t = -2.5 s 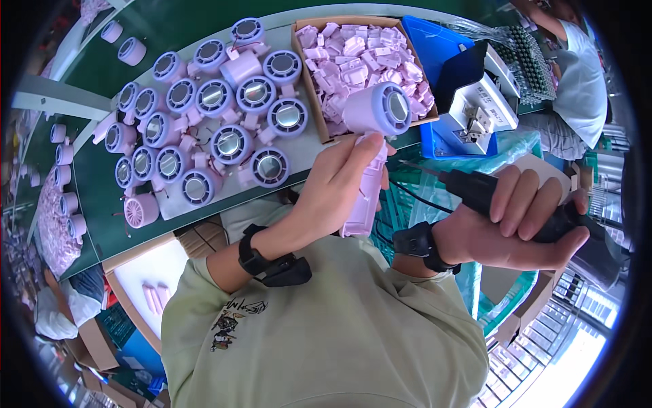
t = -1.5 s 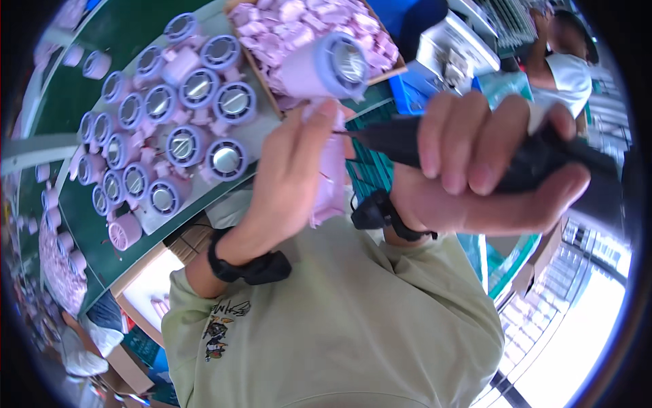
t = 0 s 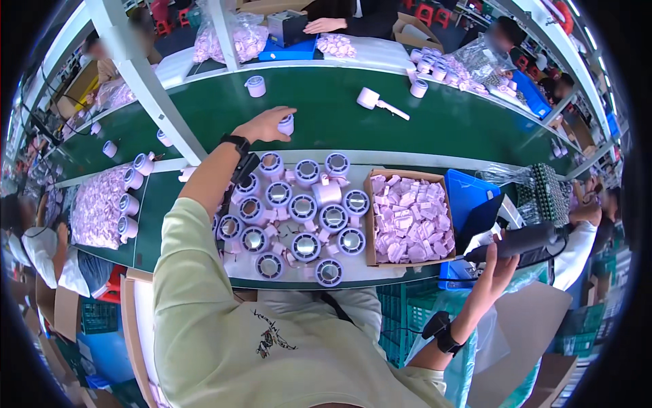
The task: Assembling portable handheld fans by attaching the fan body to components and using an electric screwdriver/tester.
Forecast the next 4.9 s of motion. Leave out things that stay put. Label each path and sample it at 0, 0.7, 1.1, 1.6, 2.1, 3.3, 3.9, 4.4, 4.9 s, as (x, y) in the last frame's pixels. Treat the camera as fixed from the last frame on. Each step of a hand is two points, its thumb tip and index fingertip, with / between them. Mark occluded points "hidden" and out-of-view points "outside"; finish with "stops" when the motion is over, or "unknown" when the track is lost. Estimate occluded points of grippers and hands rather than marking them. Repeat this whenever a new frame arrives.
black electric screwdriver: (517, 243) (494, 212) stops
lilac fan head: (286, 124) (324, 268) (313, 265) (348, 269) (363, 264) (403, 250) (377, 272) (332, 239) (327, 231)
pink fan handle shell: (187, 174) (187, 174) (187, 174) (208, 177) (204, 181) (207, 245) (340, 305) (325, 287) (330, 271)
small pink plastic cover: hidden hidden hidden hidden hidden hidden hidden (407, 223) (337, 268)
left hand: (292, 136)/(293, 108) (299, 272)/(314, 250) (195, 203)/(197, 202) (200, 171)/(193, 180) (184, 197)/(187, 176) (196, 251)/(208, 243) (356, 295)/(366, 297) (306, 263)/(348, 258) (334, 278)/(337, 254)
right hand: (495, 247)/(508, 237) (318, 292)/(331, 244) (312, 293)/(320, 248) (344, 291)/(358, 255) (356, 287)/(375, 250) (411, 257)/(407, 235) (386, 266)/(380, 248) (404, 227)/(409, 217) (343, 274)/(347, 256)

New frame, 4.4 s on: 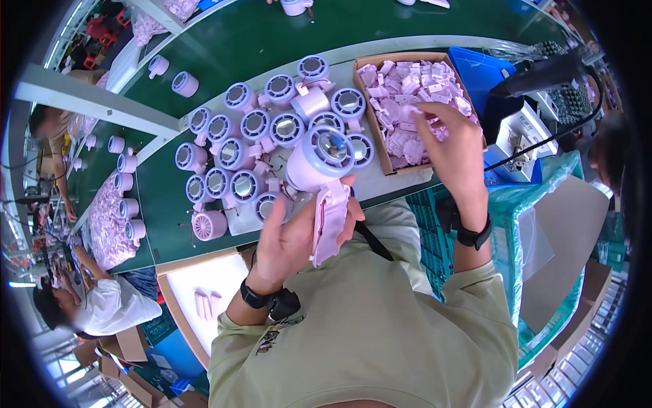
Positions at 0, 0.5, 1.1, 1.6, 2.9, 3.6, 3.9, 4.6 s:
black electric screwdriver: (540, 75) (540, 75) (540, 75) (540, 75) (587, 184) (554, 232) (537, 229) (536, 231)
lilac fan head: (321, 158) (310, 152) (314, 153) (304, 204) (409, 162) (420, 154) (413, 157) (415, 159)
pink fan handle shell: (329, 222) (331, 200) (342, 232) (360, 227) (393, 234) (414, 229) (411, 234) (410, 238)
small pink plastic cover: (416, 114) (338, 194) (333, 203) hidden (384, 214) (422, 196) (418, 199) hidden
left hand: (295, 199)/(351, 177) (342, 205)/(337, 174) (337, 217)/(349, 182) (339, 229)/(359, 185) (400, 192)/(402, 208) (436, 178)/(442, 193) (434, 177)/(440, 195) (440, 183)/(441, 199)
right hand: (414, 120)/(416, 107) (348, 199)/(346, 174) (347, 210)/(353, 187) (343, 225)/(323, 220) (578, 152)/(581, 147) (598, 233)/(594, 221) (586, 230)/(587, 203) (579, 231)/(583, 206)

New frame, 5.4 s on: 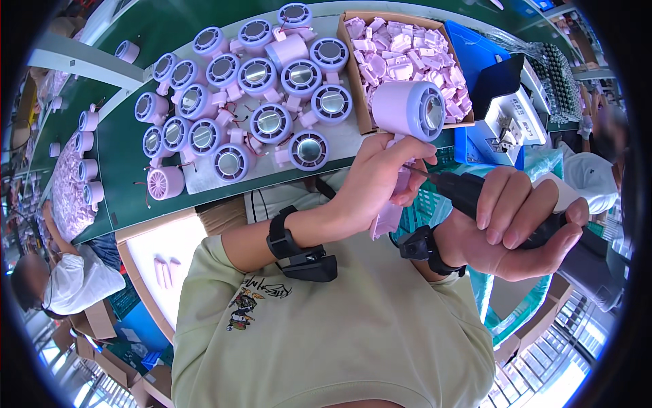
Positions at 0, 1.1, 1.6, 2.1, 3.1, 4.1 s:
black electric screwdriver: (530, 222) (555, 144) (555, 119) stops
lilac fan head: (407, 110) outside outside stops
pink fan handle shell: (390, 204) outside outside stops
left hand: (428, 148)/(428, 164) outside (444, 203)/(451, 126) (425, 184)/(425, 141) (270, 134)/(278, 103) (192, 296)/(183, 294)
right hand: (578, 243)/(585, 212) (538, 125)/(547, 126) unknown

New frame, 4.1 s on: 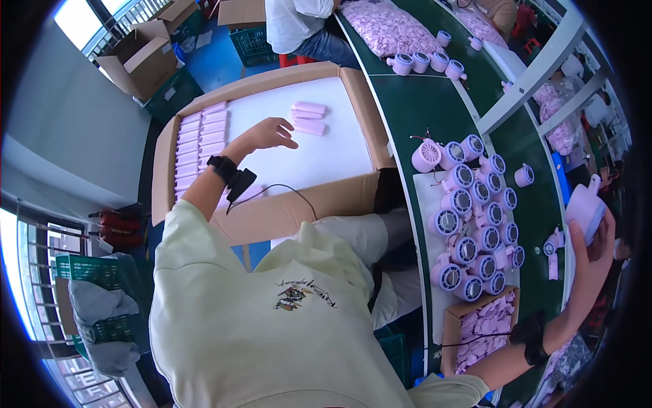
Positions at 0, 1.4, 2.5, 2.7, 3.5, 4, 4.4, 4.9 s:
lilac fan head: (585, 209) (449, 335) (439, 360) (446, 343) (448, 330) (455, 303) (437, 310) (447, 295)
pink fan handle shell: (309, 126) (302, 134) (429, 82) (407, 100) (398, 114) (428, 263) (427, 279) (441, 287)
pink fan handle shell: (307, 115) (310, 129) (437, 102) stops
pink fan handle shell: (310, 107) (318, 123) (466, 129) stops
left hand: (297, 142)/(293, 129) (308, 142)/(303, 127) (442, 97)/(428, 92) (420, 97)/(410, 87) (401, 124)/(406, 111) (447, 281)/(431, 287) (442, 303)/(430, 304) (421, 309)/(442, 307)
right hand: (580, 231)/(597, 211) (443, 337)/(482, 330) (437, 353)/(472, 356) (443, 337)/(480, 336) (451, 323)/(489, 317) (460, 309)/(491, 284) (456, 321)/(473, 289) (437, 303)/(459, 283)

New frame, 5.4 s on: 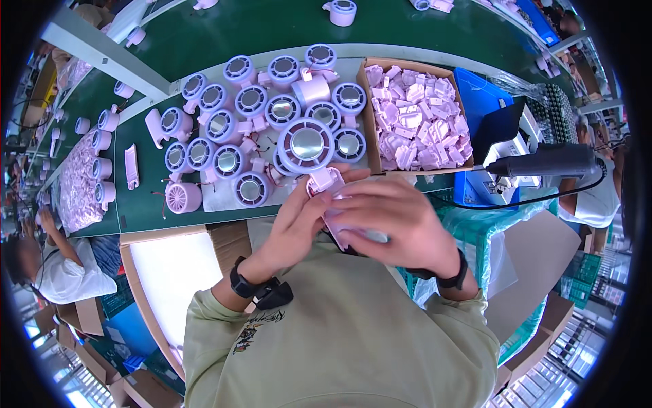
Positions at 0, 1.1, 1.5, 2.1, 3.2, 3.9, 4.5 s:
black electric screwdriver: (545, 162) (545, 162) (545, 162) (545, 162) (569, 233) (560, 224) (513, 238)
lilac fan head: (307, 146) (311, 143) (306, 161) (287, 190) (324, 137) (367, 161) (396, 160)
pink fan handle shell: (332, 209) (339, 206) (332, 228) (345, 228) (335, 227) (359, 238) (388, 239)
small pink plastic cover: hidden (331, 181) (323, 204) hidden (328, 194) (360, 214) (398, 206)
left hand: (331, 196)/(347, 166) (343, 199)/(343, 165) (337, 222)/(342, 174) (323, 218)/(348, 175) (330, 161)/(333, 185) (378, 187)/(381, 207) (414, 185)/(413, 203)
right hand: (365, 215)/(358, 202) (344, 183)/(345, 166) (344, 213)/(334, 194) (333, 217)/(314, 221) (571, 200)/(571, 207) (566, 204)/(556, 203) (552, 256)/(543, 223)

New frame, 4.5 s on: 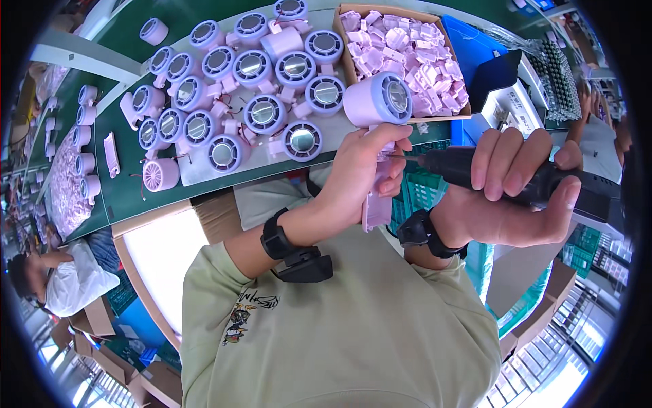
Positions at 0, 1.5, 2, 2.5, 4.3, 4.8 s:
lilac fan head: (378, 101) (377, 91) (387, 84) (385, 75) outside outside
pink fan handle shell: (378, 192) (375, 188) (380, 187) (378, 186) outside outside
left hand: (403, 128)/(404, 150) (404, 121)/(402, 142) (414, 122)/(411, 137) (415, 114)/(416, 129) (91, 225)/(99, 215) (118, 163)/(111, 179)
right hand: (577, 206)/(565, 161) (582, 203)/(567, 160) (587, 231)/(579, 183) (592, 248)/(592, 178) outside outside

